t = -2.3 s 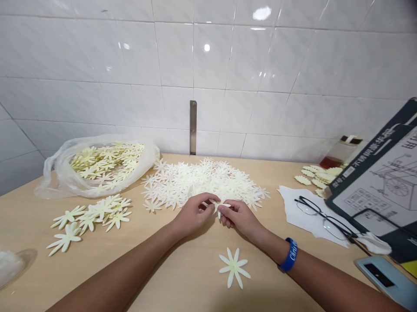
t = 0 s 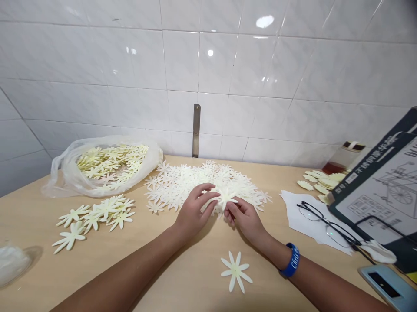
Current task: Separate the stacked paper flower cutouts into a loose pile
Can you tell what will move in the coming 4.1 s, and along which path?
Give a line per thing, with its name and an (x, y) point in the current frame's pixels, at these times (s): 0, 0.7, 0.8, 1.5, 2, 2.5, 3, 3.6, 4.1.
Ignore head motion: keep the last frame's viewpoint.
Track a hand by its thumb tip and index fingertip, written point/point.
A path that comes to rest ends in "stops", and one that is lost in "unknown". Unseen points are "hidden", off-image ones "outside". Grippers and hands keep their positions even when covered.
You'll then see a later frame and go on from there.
stack of white paper flower cutouts: (225, 199) (221, 212) (221, 211) (221, 206) (221, 212) (224, 204) (225, 204) (225, 199) (223, 211)
left hand: (213, 201)/(220, 196) (221, 209)/(221, 213) (215, 204)/(216, 207) (218, 202)/(216, 201) (221, 208)/(219, 212) (208, 191)/(205, 193) (216, 202)/(220, 201) (199, 190)/(205, 186) (220, 206)/(225, 207)
right hand: (228, 201)/(228, 214) (223, 208)/(224, 221) (224, 208)/(225, 221) (224, 205)/(226, 218) (222, 208)/(226, 221) (227, 204)/(229, 215) (225, 204)/(227, 216) (226, 203)/(226, 213) (224, 207)/(228, 218)

